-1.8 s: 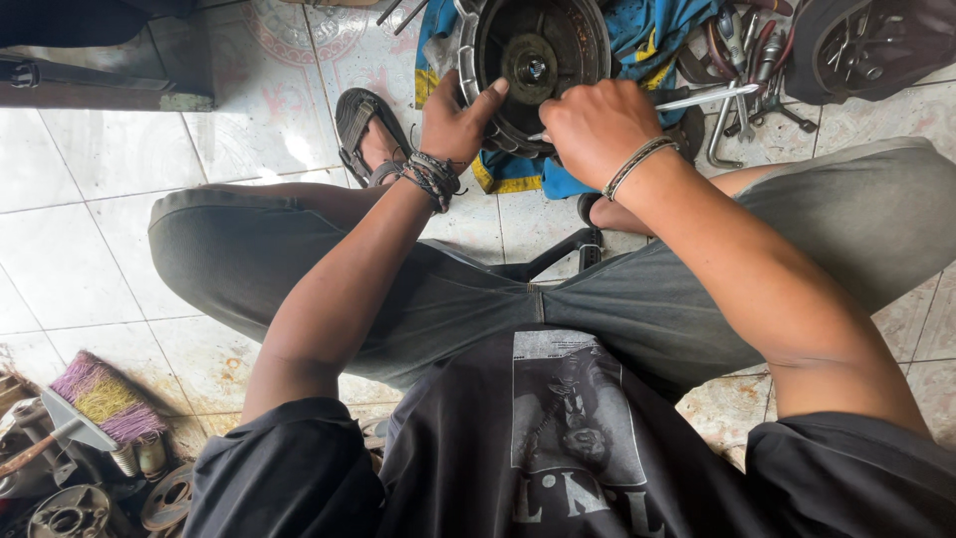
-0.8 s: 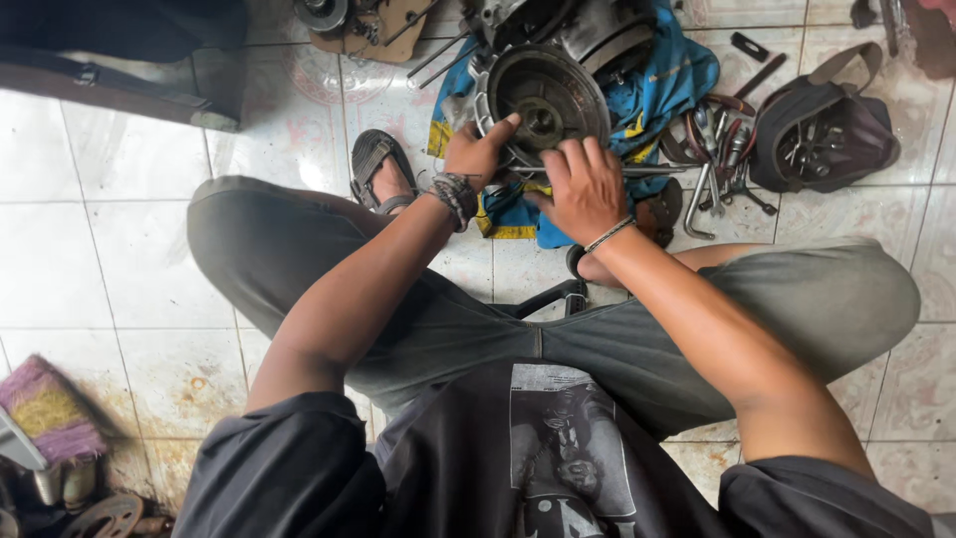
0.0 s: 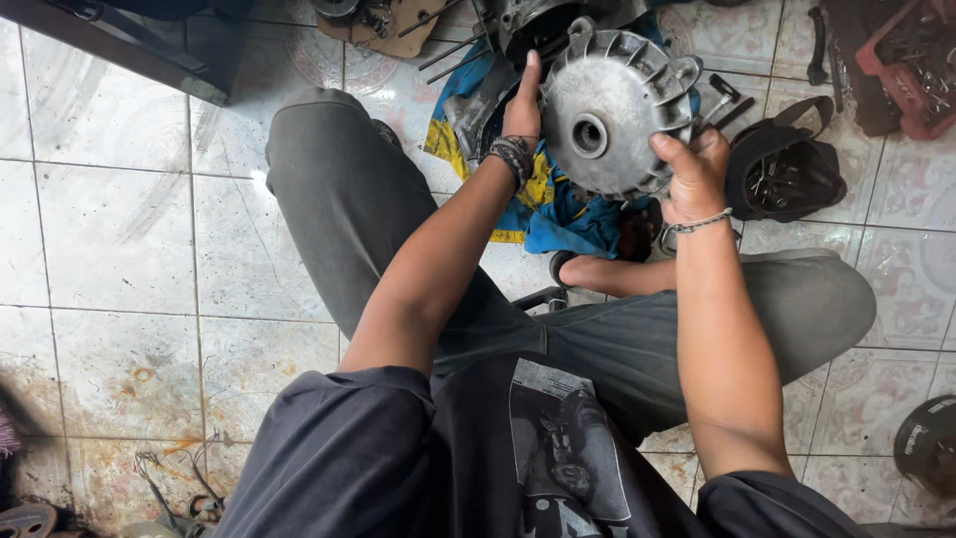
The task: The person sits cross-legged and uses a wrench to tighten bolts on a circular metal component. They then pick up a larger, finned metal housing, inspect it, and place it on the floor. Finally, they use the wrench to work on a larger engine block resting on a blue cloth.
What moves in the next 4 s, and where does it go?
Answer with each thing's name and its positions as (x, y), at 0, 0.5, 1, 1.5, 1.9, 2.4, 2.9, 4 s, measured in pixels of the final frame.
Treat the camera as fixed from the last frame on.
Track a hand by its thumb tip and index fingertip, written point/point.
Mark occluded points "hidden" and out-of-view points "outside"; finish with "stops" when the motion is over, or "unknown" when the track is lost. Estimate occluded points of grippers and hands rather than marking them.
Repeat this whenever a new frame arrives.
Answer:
round finned metal housing: (615, 114) (612, 117) (554, 158) (542, 191) (546, 191) (550, 196) stops
long thin metal tool: hidden hidden hidden hidden hidden (626, 209) (633, 215) (647, 218)
left hand: (538, 63)/(546, 93) (548, 63)/(558, 78) (535, 130)/(532, 157) (527, 182)/(521, 210) (524, 176)/(516, 192) (530, 187)/(520, 198) (537, 177)/(524, 184) (530, 173)/(517, 177)
right hand: (659, 146)/(664, 141) (627, 171)/(650, 160) (560, 197)/(579, 185) (551, 227)/(561, 207) (547, 228)/(560, 206) (577, 212)/(580, 213) (594, 218)/(587, 210) (603, 208)/(599, 203)

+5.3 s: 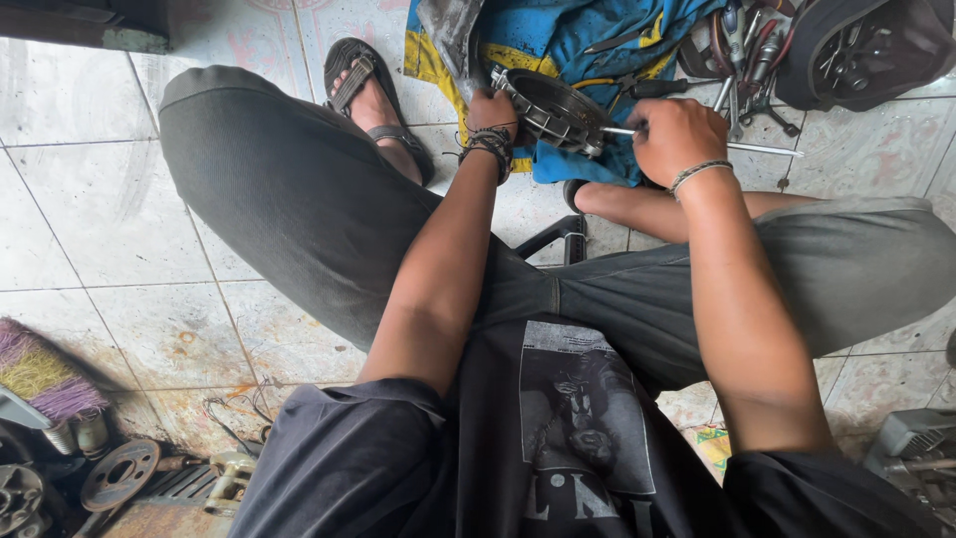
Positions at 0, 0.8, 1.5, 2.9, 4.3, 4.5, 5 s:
round finned metal housing: (553, 111) (551, 110) (547, 114) (547, 114) (564, 68) (552, 31) (566, 36)
long thin metal tool: (699, 142) (671, 127) (680, 125) (665, 127) (653, 68) (649, 50) (634, 122)
left hand: (503, 93)/(497, 93) (500, 97)/(497, 97) (491, 98)/(490, 99) (496, 102)/(494, 97) (542, 83)/(520, 49) (536, 53)/outside (557, 61)/(545, 13)
right hand: (645, 141)/(632, 132) (622, 163)/(603, 158) (614, 152)/(611, 153) (622, 172)/(601, 165) (645, 91)/(639, 79) (633, 84)/(620, 87) (585, 36)/(559, 60)

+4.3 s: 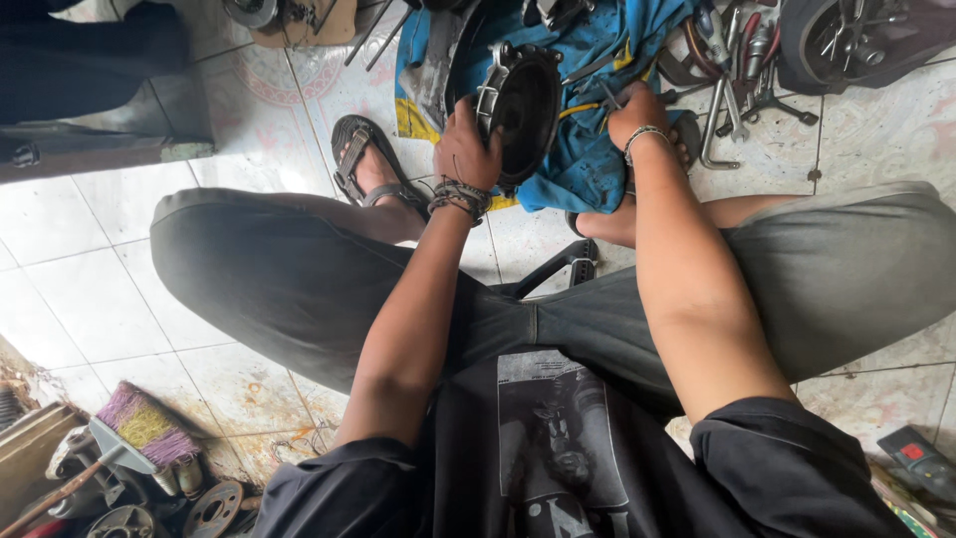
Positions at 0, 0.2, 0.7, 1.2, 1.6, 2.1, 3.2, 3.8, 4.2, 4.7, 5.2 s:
round finned metal housing: (520, 114) (497, 86) (510, 88) (517, 120) (531, 133) (535, 129) (565, 60) (541, 16) (534, 10) (538, 16) (506, 55)
long thin metal tool: (612, 96) (604, 80) (594, 148) stops
left hand: (501, 131)/(476, 105) (487, 107)/(463, 64) (507, 111)/(486, 72) (538, 208)/(521, 137) (504, 181)/(476, 156) (496, 144)/(466, 147) (374, 13)/(418, 45) (398, 39)/outside (394, 66)/(382, 17) (383, 85)/(369, 33) (271, 79)/(351, 40)
right hand: (616, 115)/(610, 105) (603, 111)/(593, 116) (523, 86)/(512, 109) (518, 129)/(534, 123) (539, 138)/(547, 134) (545, 140)/(559, 127) (671, 114)/(656, 31) (642, 103)/(615, 25) (645, 95)/(617, 4) (649, 114)/(634, 7) (615, 152)/(632, 17)

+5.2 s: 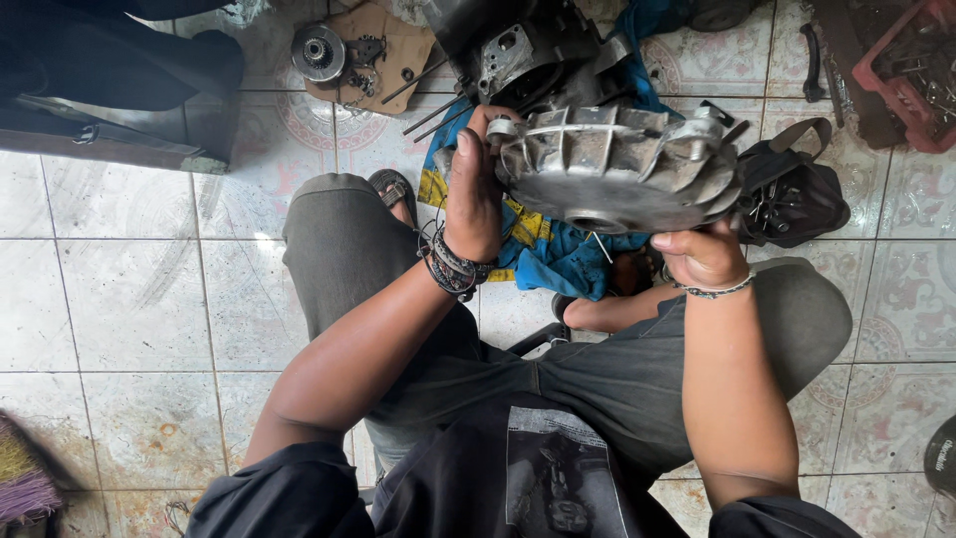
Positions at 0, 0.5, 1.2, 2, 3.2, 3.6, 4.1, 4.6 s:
round finned metal housing: (615, 167) (600, 188) (599, 175) (630, 174) (573, 182) (576, 179) (617, 167) (615, 185)
left hand: (467, 141)/(523, 129) (452, 136)/(508, 152) (445, 122)/(513, 137) (483, 148)/(533, 141) (442, 128)/(478, 94) (446, 125)/(479, 93) (495, 125)/(490, 103) (512, 127)/(505, 94)
right hand: (656, 252)/(686, 163) (626, 257)/(634, 178) (634, 243)/(646, 187) (661, 243)/(679, 169) (627, 255)/(644, 194) (626, 252)/(644, 190) (680, 197)/(675, 170) (672, 199)/(664, 176)

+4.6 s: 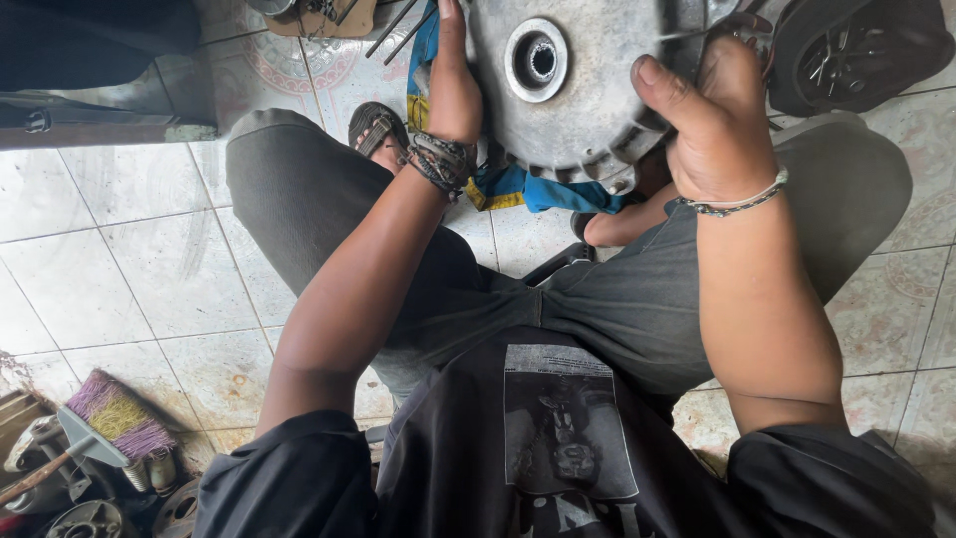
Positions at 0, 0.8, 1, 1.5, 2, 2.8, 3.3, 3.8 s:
round finned metal housing: (583, 67) (590, 103) (590, 104) (587, 103) (610, 84) (620, 72) (609, 90) (598, 93)
left hand: (453, 18)/outside (511, 54)/(533, 69) (511, 56)/(536, 70) (515, 54)/(566, 78) (499, 36)/(526, 6) (481, 52)/(521, 55) (511, 65)/(547, 68) (551, 85)/(562, 99)
right hand: (638, 71)/(631, 41) (616, 77)/(620, 79) (618, 74)/(628, 88) (622, 70)/(637, 91) (698, 38)/(706, 55) (759, 13)/(758, 21) unknown

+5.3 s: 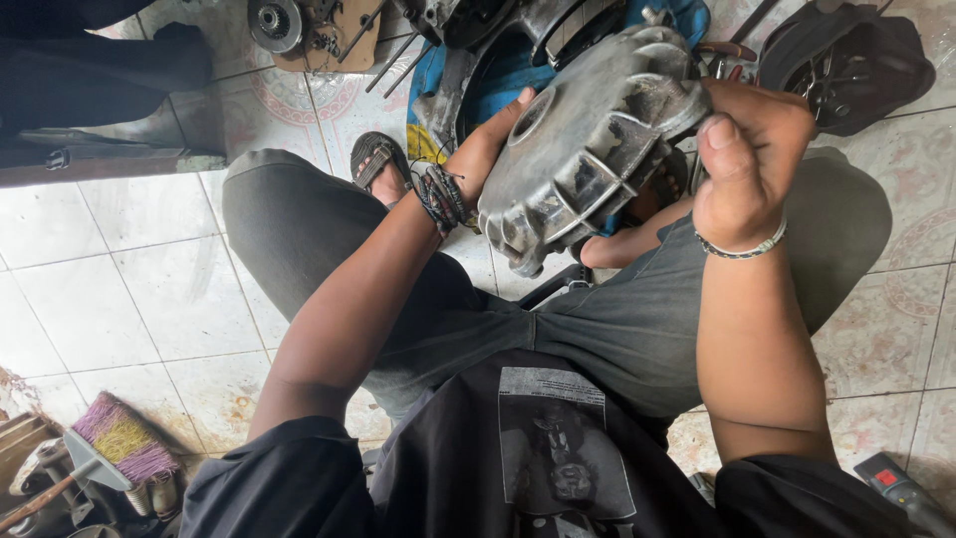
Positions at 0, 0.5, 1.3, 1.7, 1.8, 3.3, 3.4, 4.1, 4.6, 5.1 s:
round finned metal housing: (595, 146) (589, 133) (573, 102) (573, 78) (574, 77) (579, 176) (582, 176) (570, 153) (563, 152) (563, 146)
left hand: (530, 98)/(568, 131) (503, 76)/(548, 110) (472, 54)/(489, 75) (458, 51)/(462, 21) (460, 57)/(451, 14) (444, 180)/(479, 170) (448, 158)/(480, 166) (555, 118)/(530, 127) (585, 140)/(558, 134) (586, 136)/(568, 121)
right hand: (716, 128)/(733, 169) (718, 127)/(729, 156) (729, 99)/(717, 129) (741, 87)/(728, 66) (731, 80)/(720, 52) (801, 132)/(678, 144) (801, 143)/(679, 144) (628, 143)/(606, 158) (573, 191)/(585, 171) (572, 186)/(584, 172)

